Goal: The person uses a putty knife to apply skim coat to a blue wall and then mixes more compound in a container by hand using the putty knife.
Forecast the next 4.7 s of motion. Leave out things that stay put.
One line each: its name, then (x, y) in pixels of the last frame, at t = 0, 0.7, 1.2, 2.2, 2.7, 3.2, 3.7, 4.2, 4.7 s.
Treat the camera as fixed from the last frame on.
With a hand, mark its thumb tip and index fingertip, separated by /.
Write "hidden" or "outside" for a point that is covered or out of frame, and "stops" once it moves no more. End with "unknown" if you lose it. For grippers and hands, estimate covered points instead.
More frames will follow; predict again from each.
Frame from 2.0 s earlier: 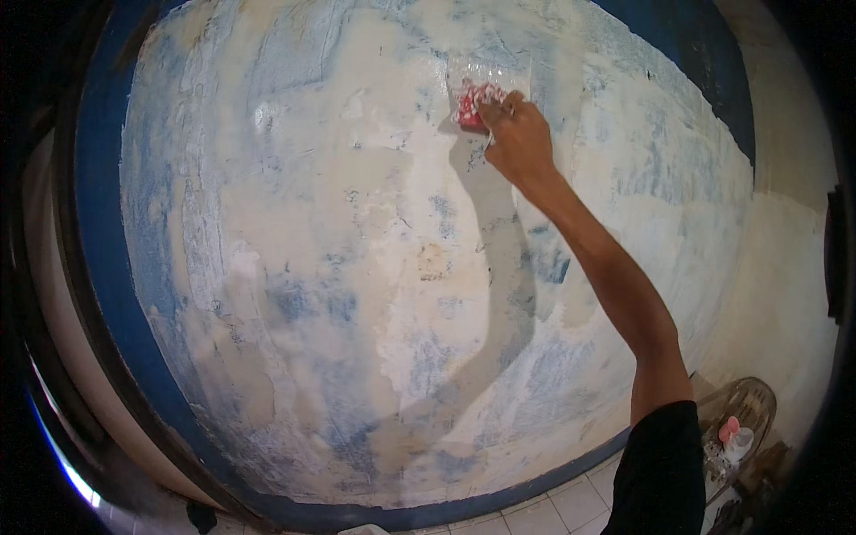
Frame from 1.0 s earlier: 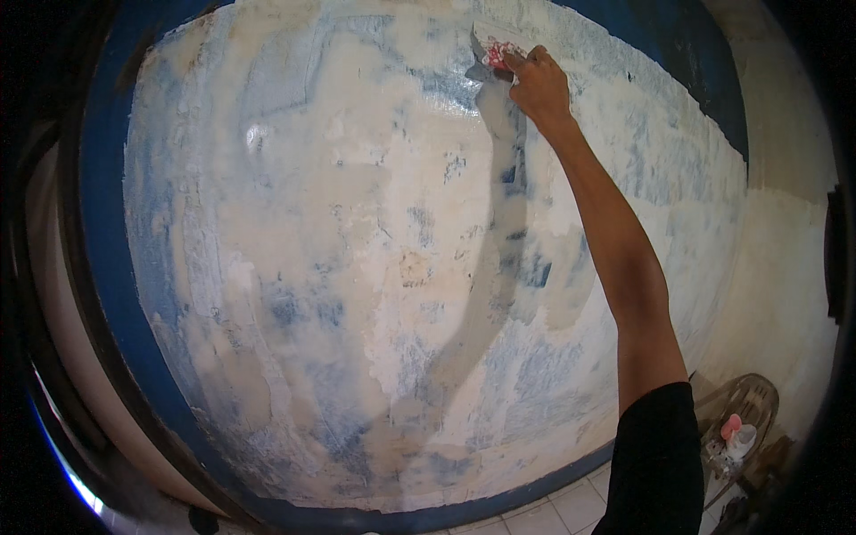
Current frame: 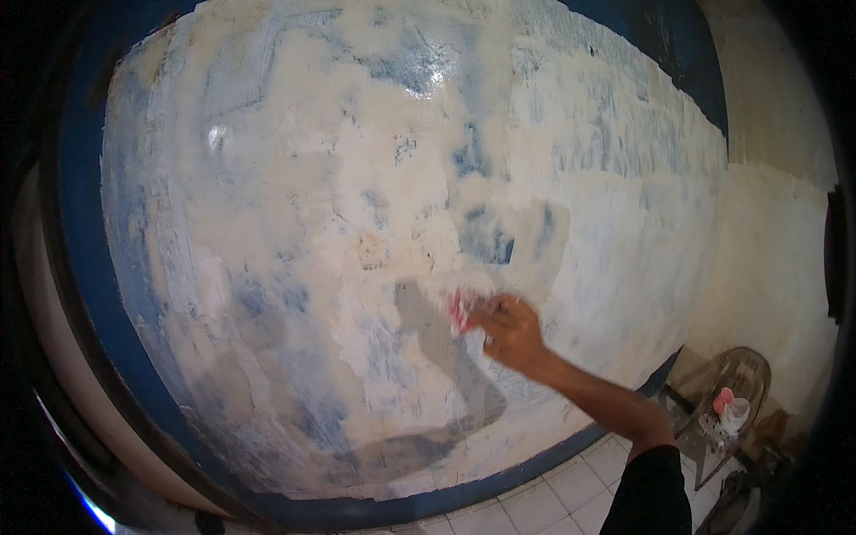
red putty knife: (468, 305) (495, 109) (488, 286) (454, 196) (492, 104) (495, 143) (502, 268) (440, 20) (447, 181)
left hand: outside outside/(373, 533) outside/(385, 534) outside/(369, 530) unknown
right hand: (489, 323)/(474, 307) (515, 140)/(503, 120) (512, 311)/(498, 296) (468, 232)/(453, 209) (514, 147)/(502, 114) (510, 180)/(496, 158) (533, 291)/(522, 270) (467, 40)/(453, 20) (459, 214)/(448, 189)

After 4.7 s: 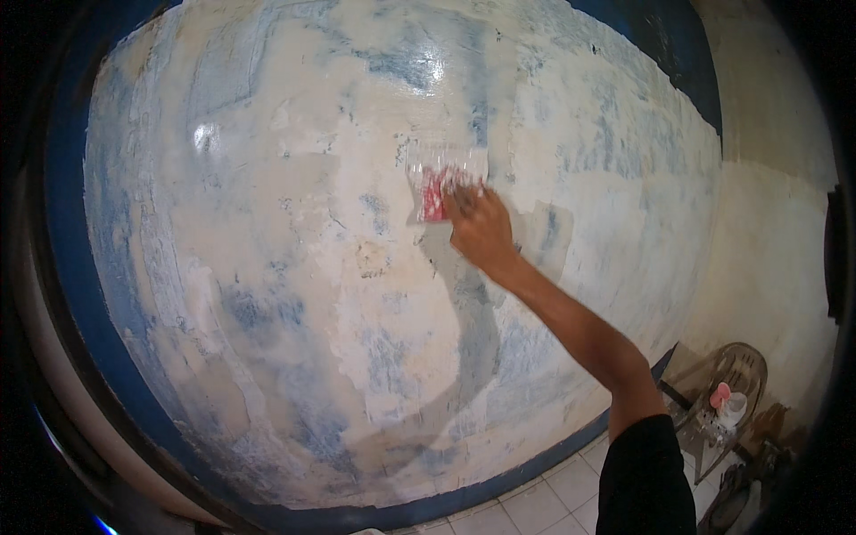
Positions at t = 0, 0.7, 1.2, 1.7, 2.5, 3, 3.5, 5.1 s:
red putty knife: (448, 183) (496, 126) (490, 220) (488, 299) (490, 264) (492, 310) (473, 354) (517, 516)
white rectangular plastic tub: hidden hidden outside outside outside outside outside (478, 523)
right hand: (461, 218)/(450, 191) (518, 164)/(503, 131) (502, 256)/(493, 231) (507, 329)/(496, 307) (497, 304)/(493, 280) (506, 343)/(499, 319) (488, 378)/(478, 362) (525, 523)/(523, 520)

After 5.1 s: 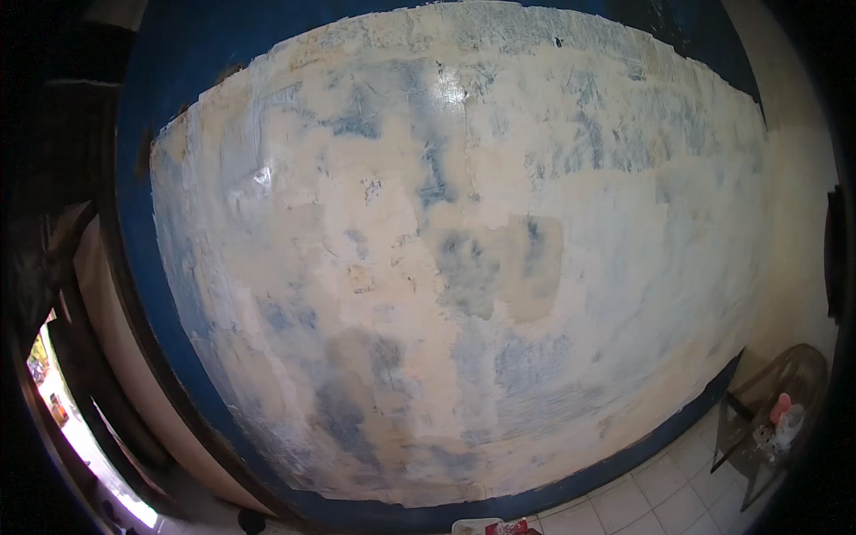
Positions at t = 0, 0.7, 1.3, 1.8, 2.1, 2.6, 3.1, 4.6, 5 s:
red putty knife: (508, 528) outside outside hidden hidden hidden hidden (781, 436) (787, 433)
white rectangular plastic tub: (476, 528) outside outside (659, 531) (719, 483) (779, 404) (779, 408) (771, 437) (772, 437)
left hand: outside outside outside (647, 517)/(660, 514) (711, 469)/(718, 472) (772, 393)/(775, 401) (770, 399)/(774, 404) (763, 424)/(765, 431) (765, 425)/(767, 434)
right hand: outside/(514, 534) outside outside unknown

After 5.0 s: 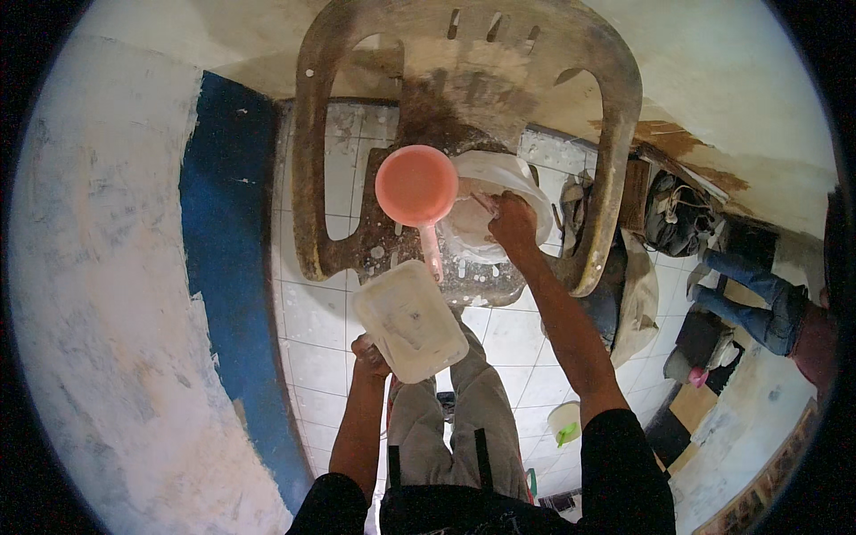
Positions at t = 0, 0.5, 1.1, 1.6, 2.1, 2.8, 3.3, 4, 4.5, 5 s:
red putty knife: (483, 206) (459, 230) (479, 227) (469, 230) (472, 194) (471, 258) (490, 211) (481, 223) stops
white rectangular plastic tub: (411, 321) (414, 324) (414, 328) (415, 330) (421, 331) (427, 324) (437, 325) (426, 326) (418, 327) (418, 318)
left hand: (355, 341)/(388, 311) (359, 341)/(394, 318) (360, 346)/(394, 319) (368, 345)/(403, 323) (367, 347)/(401, 320) (383, 337)/(414, 317) (394, 333)/(421, 321) (379, 336)/(410, 321) (369, 340)/(402, 323) (375, 322)/(396, 302)
right hand: (494, 222)/(492, 205) (476, 236)/(468, 224) (499, 233)/(489, 221) (490, 229)/(479, 213) (488, 205)/(480, 190) (482, 262)/(477, 251) (485, 211)/(496, 211) (483, 213)/(495, 219) (476, 218)/(486, 218) (476, 210)/(485, 221)

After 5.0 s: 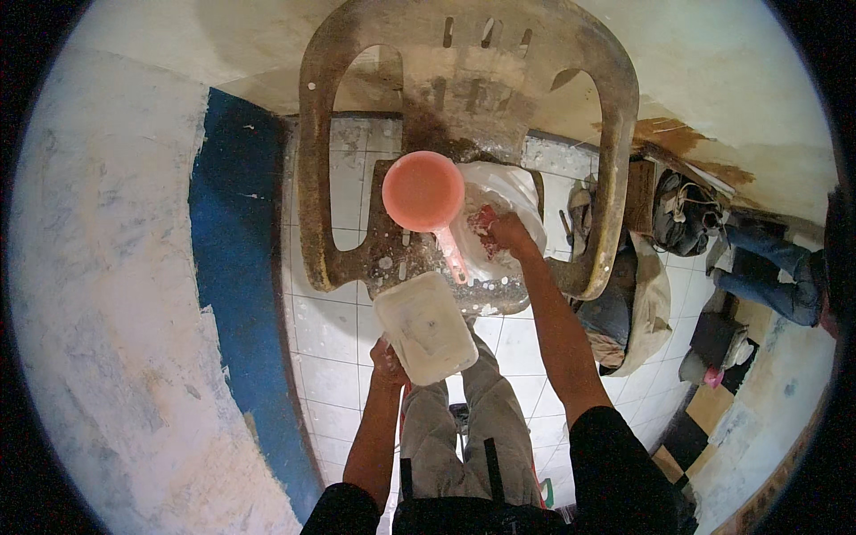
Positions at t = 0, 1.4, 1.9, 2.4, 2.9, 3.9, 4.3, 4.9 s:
red putty knife: (481, 227) (491, 244) (488, 249) (489, 251) (473, 276) (444, 301) (518, 253) (485, 230)
white rectangular plastic tub: (425, 328) (421, 288) (419, 280) (409, 283) (407, 286) (434, 294) (421, 298) (410, 318)
left hand: (382, 332)/(403, 313) (385, 301)/(402, 277) (382, 292)/(401, 271) (373, 295)/(394, 274) (371, 299)/(395, 279) (393, 309)/(421, 277) (379, 310)/(402, 289) (366, 328)/(390, 303)
right hand: (479, 218)/(489, 229) (512, 236)/(510, 230) (509, 250)/(507, 238) (508, 251)/(509, 234) (490, 277)/(486, 266) (452, 328)/(430, 284) (522, 256)/(520, 237) (493, 242)/(488, 227)

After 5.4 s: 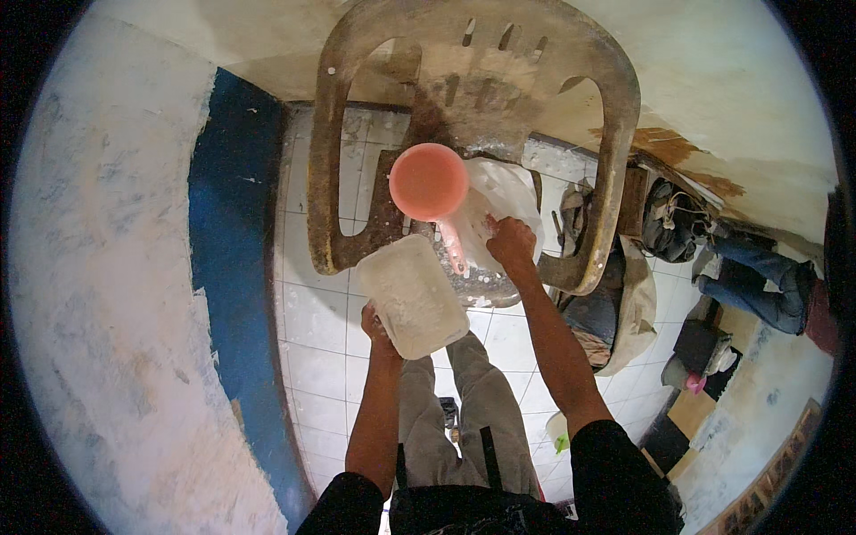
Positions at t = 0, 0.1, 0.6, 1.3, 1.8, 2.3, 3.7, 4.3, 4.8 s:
red putty knife: (488, 225) (483, 223) (478, 223) (501, 206) (478, 227) (499, 207) (491, 269) (467, 282) (450, 276)
white rectangular plastic tub: (412, 297) (418, 294) (415, 295) (411, 294) (419, 292) (418, 289) (446, 270) (443, 280) (423, 297)
left hand: (364, 304)/(389, 281) (368, 300)/(393, 277) (370, 299)/(393, 277) (368, 303)/(389, 281) (374, 303)/(396, 282) (359, 296)/(390, 272) (400, 273)/(428, 251) (402, 285)/(424, 263) (373, 303)/(402, 279)
right hand: (493, 239)/(498, 233) (488, 240)/(494, 233) (476, 218)/(490, 230) (498, 211)/(500, 204) (473, 228)/(483, 225) (493, 209)/(505, 212) (489, 279)/(485, 255) (480, 292)/(473, 270) (462, 279)/(469, 271)

